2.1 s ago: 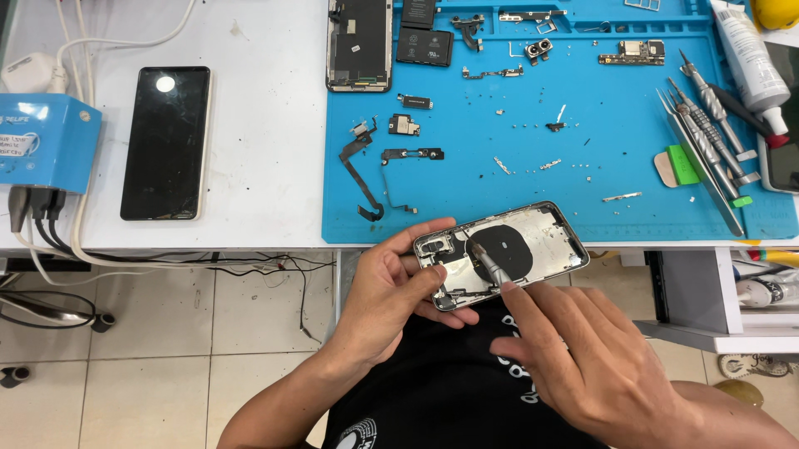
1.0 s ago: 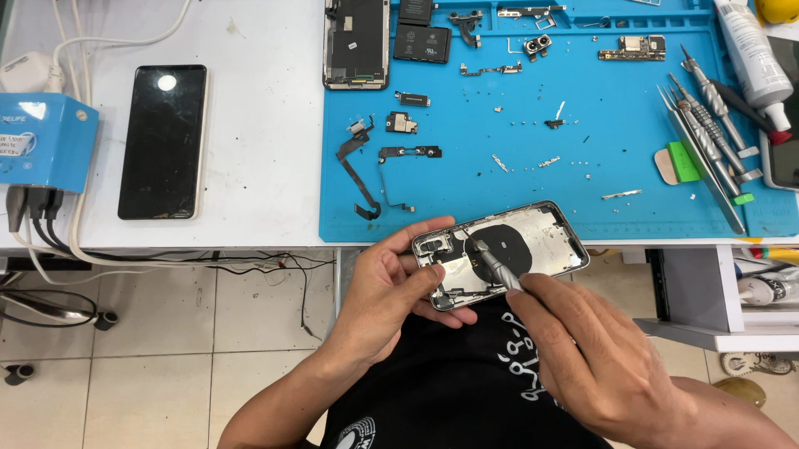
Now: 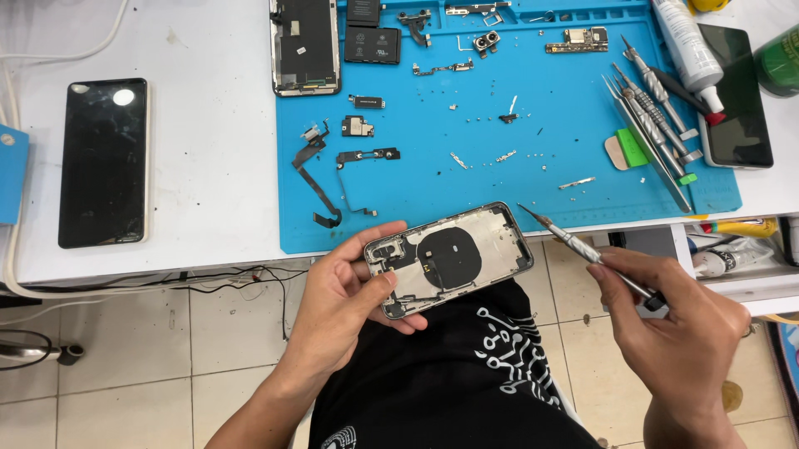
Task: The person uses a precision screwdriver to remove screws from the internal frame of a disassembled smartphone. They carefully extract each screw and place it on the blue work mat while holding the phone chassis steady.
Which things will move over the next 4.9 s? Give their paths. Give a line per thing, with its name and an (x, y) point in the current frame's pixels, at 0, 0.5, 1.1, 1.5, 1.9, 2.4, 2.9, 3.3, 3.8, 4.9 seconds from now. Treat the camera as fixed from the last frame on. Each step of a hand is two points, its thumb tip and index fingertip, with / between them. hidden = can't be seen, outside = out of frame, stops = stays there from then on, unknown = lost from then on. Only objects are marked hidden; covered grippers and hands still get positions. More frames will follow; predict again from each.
open smartphone chassis: (448, 259) (446, 259) (447, 260) (447, 261) (446, 259) (429, 239) (428, 238) (428, 238) (425, 233) (419, 229)
silver precision screwdriver: (587, 252) (574, 252) (577, 255) (584, 266) (536, 300) (428, 283) (420, 280) (420, 280) (416, 276) (412, 274)
left hand: (396, 274)/(403, 225) (396, 274)/(403, 224) (394, 276)/(403, 224) (395, 276)/(405, 225) (392, 275)/(400, 226) (376, 268)/(378, 216) (375, 267)/(376, 215) (375, 267)/(376, 213) (375, 265)/(374, 212) (374, 261)/(369, 209)
right hand: (599, 263)/(611, 259) (585, 278)/(558, 204) (588, 286)/(535, 211) (594, 300)/(538, 213) (548, 324)/(559, 310) (466, 299)/(447, 301) (451, 294)/(434, 295) (453, 295)/(436, 296) (429, 303)/(432, 285) (460, 296)/(422, 290)

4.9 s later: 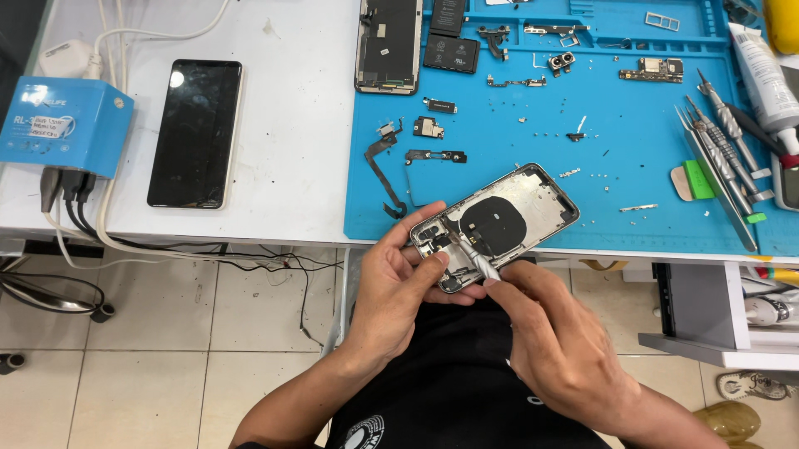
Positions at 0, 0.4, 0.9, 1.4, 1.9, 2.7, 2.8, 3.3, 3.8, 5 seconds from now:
open smartphone chassis: (494, 227) (494, 228) (494, 227) (497, 228) (496, 230) (482, 238) (484, 238) (493, 241) (499, 241) (532, 247)
silver precision screwdriver: (486, 268) (487, 268) (485, 265) (488, 264) (518, 279) (627, 271) (624, 269) (623, 272) (642, 277) (564, 336)
left hand: (449, 251)/(444, 203) (450, 253)/(445, 203) (451, 252)/(445, 204) (451, 253)/(446, 204) (448, 254)/(445, 205) (439, 262)/(432, 211) (442, 262)/(435, 210) (447, 264)/(444, 213) (453, 263)/(452, 212) (490, 293)/(493, 221)
right hand: (529, 296)/(496, 283) (527, 297)/(491, 285) (517, 292)/(496, 274) (500, 293)/(499, 268) (536, 300)/(539, 295) (631, 297)/(611, 235) (633, 295)/(606, 229) (628, 287)/(587, 222) (643, 294)/(620, 251) (574, 280)/(540, 273)

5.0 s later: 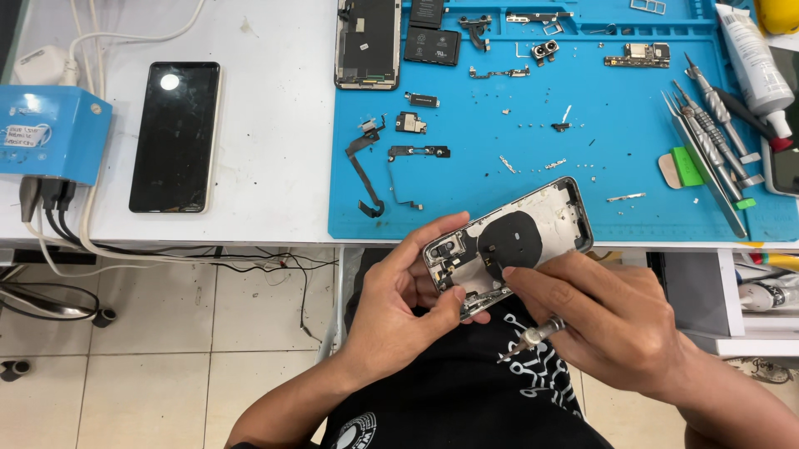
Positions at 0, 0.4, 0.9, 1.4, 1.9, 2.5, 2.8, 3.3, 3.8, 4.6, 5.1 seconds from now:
open smartphone chassis: (508, 243) (513, 249) (504, 252) (503, 251) (500, 255) (504, 257) (502, 255) (506, 253) (435, 240) (421, 227) (476, 250)
silver precision screwdriver: (541, 333) (494, 322) (481, 311) (499, 309) (514, 270) (528, 257) (560, 251) (675, 247) (664, 225) (598, 249) (499, 284)
small black flex cable: hidden hidden hidden hidden (459, 235) (469, 228) (487, 223) (580, 217) (573, 192) hidden hidden
left hand: (467, 291)/(469, 218) (473, 298)/(474, 226) (472, 300)/(470, 225) (468, 299)/(467, 224) (465, 289)/(468, 219) (467, 288)/(469, 220) (463, 283)/(465, 217) (446, 272)/(455, 211) (390, 269)/(385, 206) (373, 260)/(367, 195) (432, 277)/(438, 211)
right hand: (552, 275)/(516, 270) (492, 282)/(471, 262) (476, 267)/(462, 261) (516, 261)/(473, 253) (482, 235)/(473, 234) (490, 221)/(483, 226) (508, 219)/(506, 222) (590, 210)/(596, 213) (595, 189)/(599, 193) (561, 201)/(563, 204) (486, 244)/(477, 226)

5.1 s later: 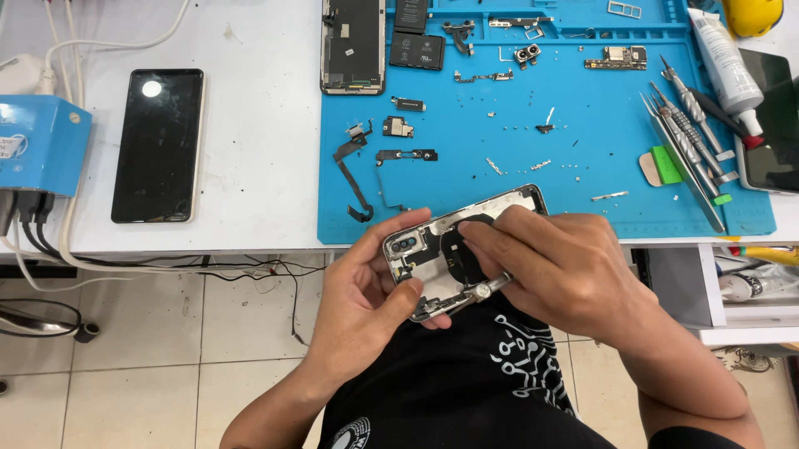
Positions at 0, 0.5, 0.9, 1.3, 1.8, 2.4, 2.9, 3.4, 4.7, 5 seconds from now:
open smartphone chassis: (468, 252) (479, 260) (414, 210) (408, 207) (432, 222) (496, 233) (503, 243) (505, 220) (487, 250) (499, 288)
silver precision screwdriver: (492, 286) (478, 275) (652, 226) (541, 240) (695, 256) (660, 252) (664, 277) (651, 281) (624, 302) (651, 240)
left hand: (425, 280)/(430, 214) (434, 285)/(445, 221) (372, 252)/(357, 188) (365, 249)/(348, 185) (384, 260)/(374, 194) (427, 251)/(440, 184) (429, 248)/(455, 202) (441, 252)/(421, 173) (466, 260)/(458, 185) (466, 276)/(494, 220)
right hand: (478, 246)/(469, 228) (484, 238)/(473, 242) (597, 187)/(598, 193) (539, 219)/(543, 216) (637, 187)/(630, 186) (593, 236)/(585, 193) (598, 253)/(599, 208) (586, 268)/(591, 226) (578, 290)/(555, 229) (579, 239)/(601, 175)

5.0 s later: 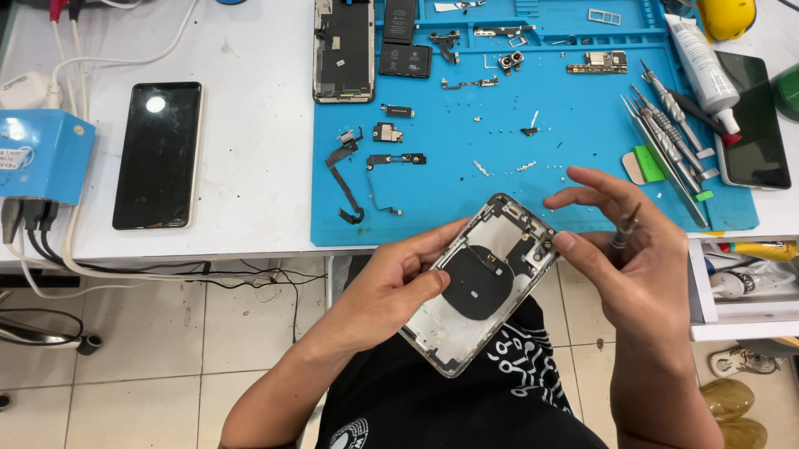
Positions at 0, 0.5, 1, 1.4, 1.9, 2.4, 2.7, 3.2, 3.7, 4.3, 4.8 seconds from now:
open smartphone chassis: (481, 283) (486, 309) (488, 315) stops
silver precision screwdriver: (623, 233) (563, 237) (549, 239) (551, 238) (545, 243) (552, 253) (551, 275) (547, 272) (558, 279) (541, 274) (542, 275)
left hand: (449, 272)/(475, 219) (457, 293)/(495, 246) (465, 302)/(510, 264) (465, 299)/(508, 265) (488, 275)/(475, 268) (478, 279)/(479, 272) (478, 277)/(473, 278) (476, 284)/(481, 274) (479, 280)/(485, 266) (480, 287)/(485, 269) (484, 291)/(482, 274)
right hand: (555, 234)/(574, 173) (526, 261)/(518, 238) (513, 263)/(511, 257) (511, 259)/(515, 257) (502, 260)/(498, 251) (512, 259)/(512, 244) (511, 264)/(516, 265) (504, 268)/(523, 263) (515, 262)/(516, 274) (529, 261)/(519, 271) (523, 259)/(519, 271)

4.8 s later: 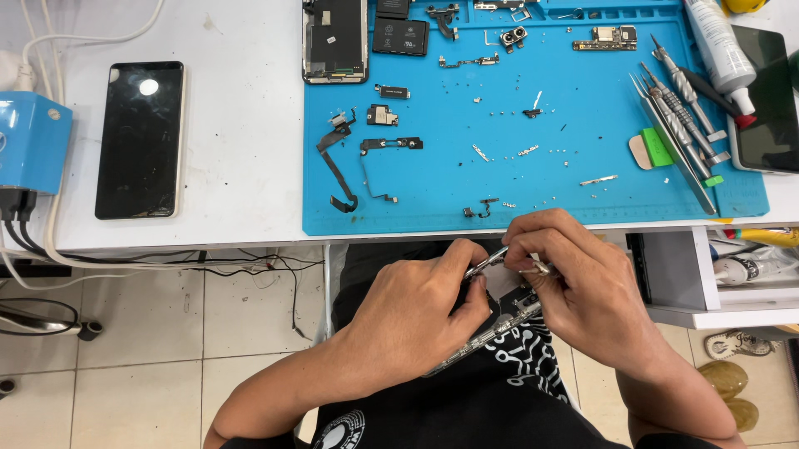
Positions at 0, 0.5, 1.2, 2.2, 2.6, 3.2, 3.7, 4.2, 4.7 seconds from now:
open smartphone chassis: (484, 309) (484, 310) (484, 310) (481, 307) (481, 306) (479, 309) (482, 309) (482, 312) (462, 305)
silver precision screwdriver: (542, 267) (538, 273) (539, 269) (533, 251) (536, 253) (543, 251) (554, 250) (550, 254) (625, 233)
left hand: (481, 284)/(479, 265) (484, 295)/(483, 261) (487, 279)/(483, 262) (484, 271)/(468, 275) (478, 261)/(465, 270) (477, 261)/(467, 268) (466, 278)/(494, 250) (491, 280)/(481, 271) (466, 253)/(467, 259)
right hand: (522, 250)/(518, 263) (535, 255)/(519, 261) (530, 250)/(519, 264) (501, 260)/(527, 280) (492, 252)/(492, 243) (492, 252)/(489, 244) (500, 250)/(501, 245) (502, 253)/(498, 249) (617, 273)/(618, 204)

